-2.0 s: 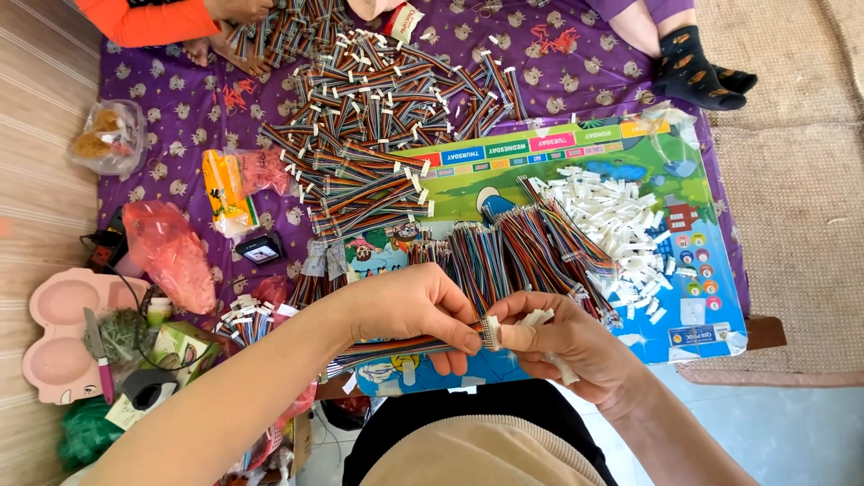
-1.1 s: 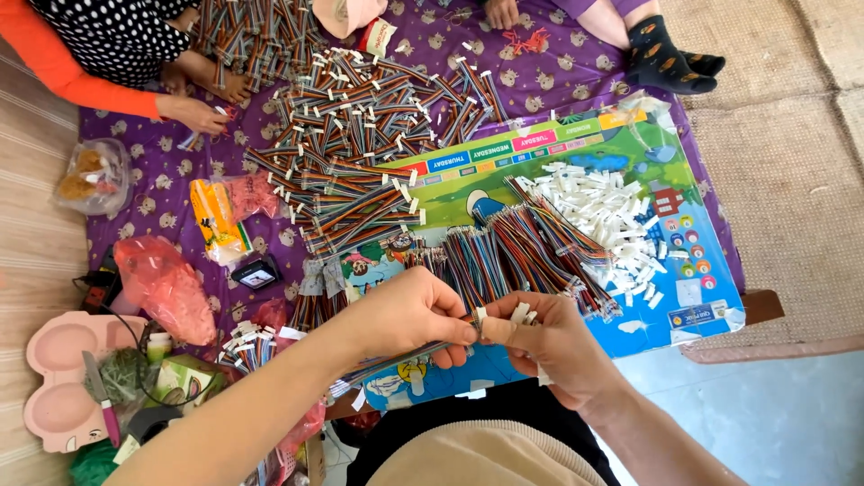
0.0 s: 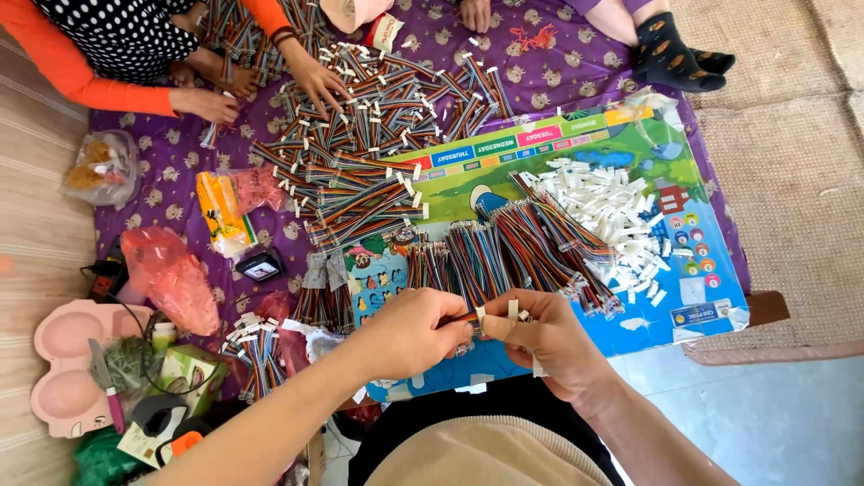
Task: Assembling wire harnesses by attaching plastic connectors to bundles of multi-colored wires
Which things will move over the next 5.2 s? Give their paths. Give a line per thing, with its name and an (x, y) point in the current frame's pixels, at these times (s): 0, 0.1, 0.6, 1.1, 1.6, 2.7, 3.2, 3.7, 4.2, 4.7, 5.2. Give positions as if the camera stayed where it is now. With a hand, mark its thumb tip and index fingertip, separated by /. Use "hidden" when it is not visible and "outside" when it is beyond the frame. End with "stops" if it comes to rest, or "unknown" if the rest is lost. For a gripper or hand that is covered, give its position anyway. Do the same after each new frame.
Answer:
multi-colored ribbon cable: (432, 331) (431, 332) (434, 328) (432, 300) hidden hidden hidden hidden hidden hidden hidden
multi-colored ribbon cable: hidden hidden hidden hidden hidden (481, 265) (467, 292) (473, 350) (470, 361) (463, 367) (462, 367)
handful of white plastic connectors: (529, 331) (528, 332) (529, 326) (529, 314) (564, 311) (536, 333) (537, 340) (551, 313) (556, 329) (550, 336) (549, 331)
white plastic connector: (481, 320) (478, 321) (483, 318) (480, 293) hidden hidden hidden hidden hidden hidden hidden
left hand: (471, 329)/(453, 352) (471, 328)/(456, 352) (462, 317)/(453, 339) (458, 284)/(451, 304) (489, 328)/(482, 302) (493, 324)/(502, 337) (477, 273)/(489, 280) (503, 297)/(507, 305) (508, 309)/(508, 322) (503, 316)/(505, 318) (497, 318)/(501, 317)
right hand: (483, 322)/(483, 324) (480, 323)/(481, 325) (486, 324)/(483, 322) (496, 298)/(488, 299) (548, 264)/(525, 280) (491, 335)/(493, 348) (492, 348)/(499, 362) (510, 268)/(495, 275) (502, 280)/(488, 285) (492, 283)/(481, 292) (503, 281)/(492, 299)

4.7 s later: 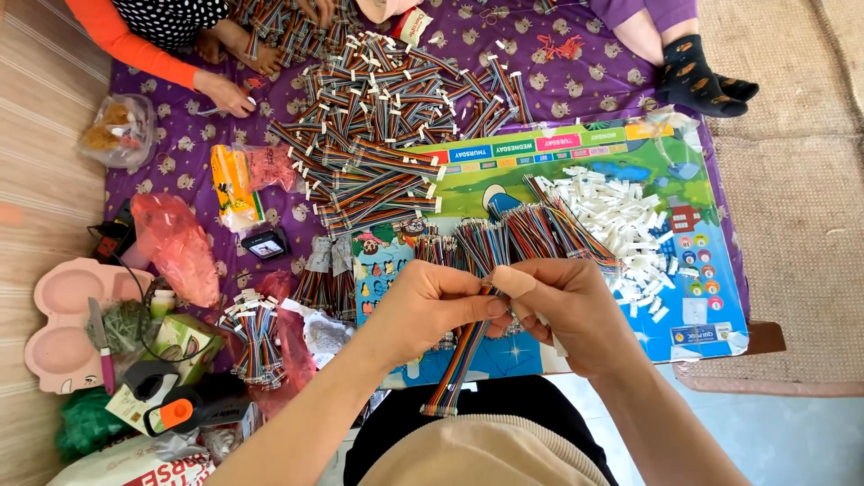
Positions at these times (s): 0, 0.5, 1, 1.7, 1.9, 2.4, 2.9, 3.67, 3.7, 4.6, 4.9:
multi-colored ribbon cable: (462, 354) (459, 354) (459, 354) (450, 359) (448, 355) (437, 346) (436, 356) (427, 354) (424, 354) (410, 352) (410, 349)
handful of white plastic connectors: (551, 332) (549, 329) (546, 333) (527, 329) (525, 327) (528, 313) (529, 323) (537, 346) (537, 346) (552, 354) (554, 353)
white plastic connector: hidden hidden hidden hidden hidden hidden (501, 296) (507, 333) (505, 332) (495, 337) (497, 335)
left hand: (506, 308)/(508, 310) (500, 310)/(503, 309) (496, 311)/(502, 311) (496, 313)/(499, 316) (496, 307)/(501, 315) (481, 308)/(490, 311) (485, 331)/(491, 335) (487, 347)/(489, 353) (485, 349)/(486, 354) (477, 353)/(478, 360) (477, 350)/(478, 358)
right hand: (498, 275)/(486, 283) (509, 275)/(495, 292) (506, 281)/(496, 293) (490, 287)/(484, 294) (492, 281)/(485, 282) (515, 281)/(493, 270) (502, 296)/(485, 283) (495, 338)/(480, 332) (497, 334)/(481, 329) (509, 337)/(494, 331) (509, 335)/(493, 329)

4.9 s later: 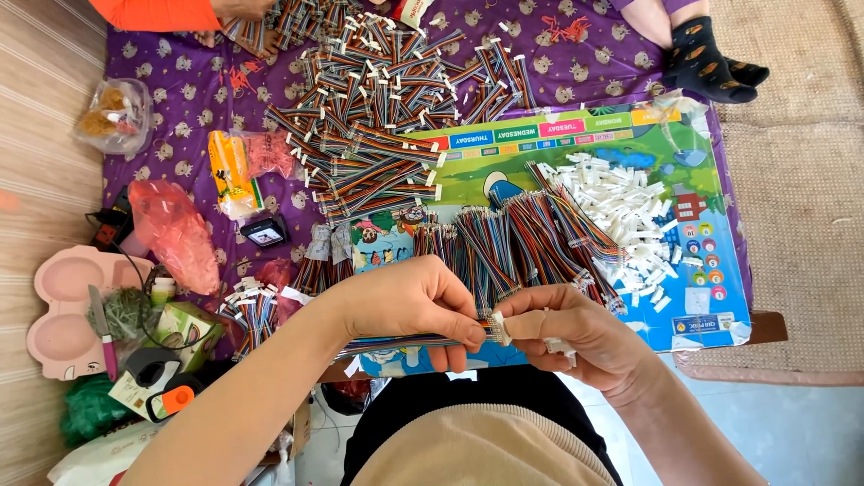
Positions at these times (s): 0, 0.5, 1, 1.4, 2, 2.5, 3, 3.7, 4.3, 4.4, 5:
multi-colored ribbon cable: (412, 340) (405, 337) (405, 340) (404, 336) (404, 339) (410, 334) (419, 324) (435, 311) (394, 190) (388, 158) (383, 150)
handful of white plastic connectors: (558, 346) (556, 349) (557, 350) (552, 336) (544, 333) (539, 330) (539, 313) (536, 325) (564, 301) (562, 303) (550, 316)
white plastic connector: (499, 327) (495, 325) (493, 324) (491, 317) (487, 314) (489, 313) (495, 301) (488, 302) (445, 181) (437, 170) (390, 107)
left hand: (480, 342)/(481, 350) (478, 340)/(480, 349) (478, 340)/(475, 348) (474, 340)/(476, 341) (475, 334)/(461, 346) (475, 332)/(465, 352) (476, 321)/(469, 343) (463, 304)/(454, 326) (428, 194)/(431, 199) (425, 172)/(429, 166) (467, 290)/(473, 301)
right hand: (512, 327)/(496, 320) (512, 330)/(497, 320) (505, 325)/(496, 319) (506, 325)/(497, 319) (493, 319)/(492, 316) (489, 322)/(489, 323) (494, 310)/(493, 306) (490, 308)/(486, 305) (542, 274)/(532, 283) (533, 292)/(527, 288) (498, 298)/(514, 295)

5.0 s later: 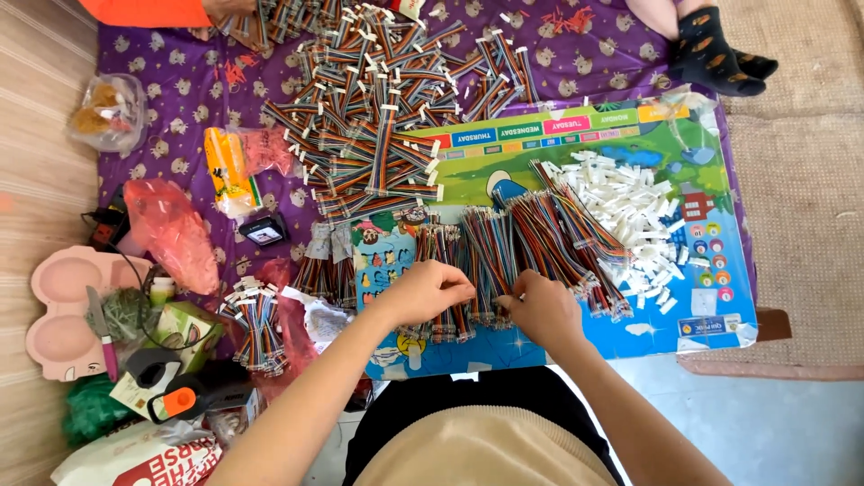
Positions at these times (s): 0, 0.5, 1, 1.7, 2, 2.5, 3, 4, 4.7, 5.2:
multi-colored ribbon cable: hidden (502, 235) (504, 232) (469, 273) (474, 329) (464, 348) (461, 349) (453, 350) (436, 342) (423, 334)
handful of white plastic connectors: (554, 319) (543, 334) hidden hidden hidden (547, 295) (548, 322) (538, 336) (526, 335) (534, 309)
left hand: (470, 292)/(475, 303) (496, 274)/(503, 290) (515, 298)/(528, 304) (460, 207)/(476, 207) (513, 277)/(508, 295) (517, 300)/(512, 308) (507, 305)/(508, 309) (491, 306)/(495, 307) (483, 295)/(491, 300) (471, 294)/(479, 295)
right hand: (501, 298)/(517, 295) (517, 291)/(503, 307) (504, 309)/(501, 329) (489, 341)/(486, 362) (530, 264)/(503, 275) (500, 266)/(491, 277) (505, 274)/(494, 282) (502, 279)/(492, 295) (489, 273)/(484, 292) (522, 285)/(501, 272)

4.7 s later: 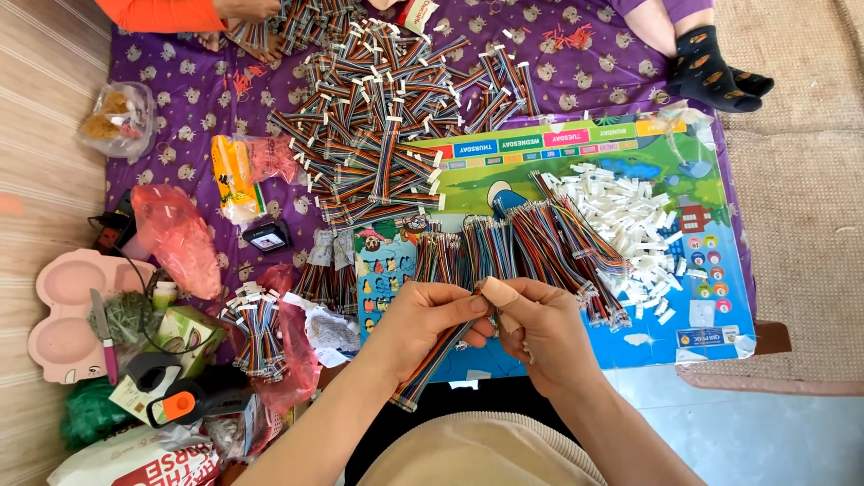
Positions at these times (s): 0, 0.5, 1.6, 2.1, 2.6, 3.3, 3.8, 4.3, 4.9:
multi-colored ribbon cable: (437, 351) (425, 343) (427, 351) (417, 349) (418, 344) (415, 350) (410, 350) (414, 354) (418, 356)
handful of white plastic connectors: (527, 346) (534, 320) (533, 337) (552, 352) (558, 354) (552, 359) (548, 358) (537, 337) (530, 341)
white plastic connector: hidden hidden (511, 321) (499, 333) (503, 335) (498, 338) (494, 333) (493, 331) (490, 341)
left hand: (484, 305)/(492, 311) (472, 303)/(481, 305) (487, 330)/(491, 340) (485, 346)/(475, 359) (483, 346)/(484, 352) (481, 351)/(486, 356) (478, 350)/(483, 355) (481, 344)/(475, 356) (476, 353)/(453, 377)
right hand: (490, 284)/(485, 302) (523, 296)/(502, 282) (499, 330)/(494, 312) (513, 335)/(501, 322) (519, 340)/(503, 325) (511, 344)/(498, 330) (505, 343)/(495, 330) (505, 340)/(498, 330) (485, 348)/(489, 349)

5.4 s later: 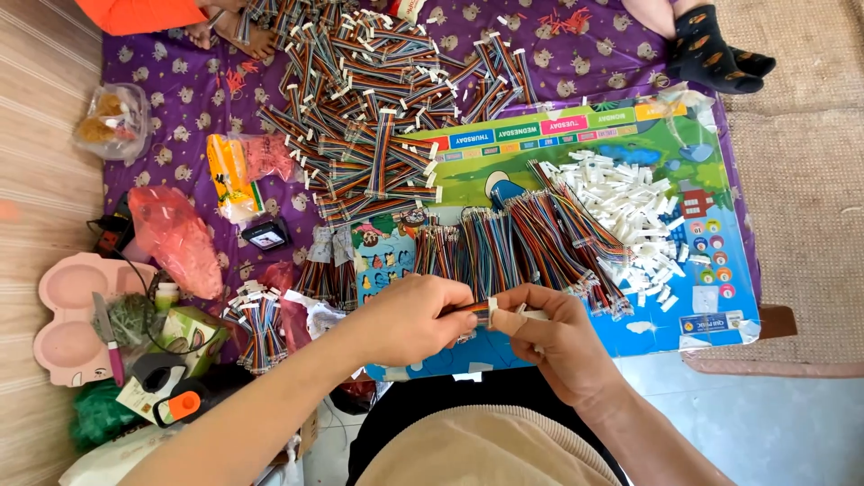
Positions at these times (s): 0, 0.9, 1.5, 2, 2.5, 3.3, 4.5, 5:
multi-colored ribbon cable: (439, 317) (439, 308) (438, 287) (384, 171) stops
multi-colored ribbon cable: hidden hidden hidden hidden (488, 260) (468, 259) (460, 272) (467, 351)
handful of white plastic connectors: (535, 321) (542, 321) (541, 312) (567, 321) (537, 346) hidden hidden hidden
white plastic connector: (491, 312) (499, 295) (496, 282) (393, 127) stops
left hand: (475, 321)/(452, 338) (486, 309)/(479, 334) (473, 279)/(463, 295) (478, 323)/(485, 300) (494, 322)/(504, 297) (499, 283)/(509, 276) (444, 209)/(462, 201) (510, 301)/(512, 307)
right hand: (493, 317)/(495, 314) (498, 314)/(498, 307) (506, 294)/(503, 289) (547, 283)/(535, 300) (506, 321)/(514, 329) (495, 323)/(498, 344) (487, 344)/(504, 366) (512, 263)/(494, 270)

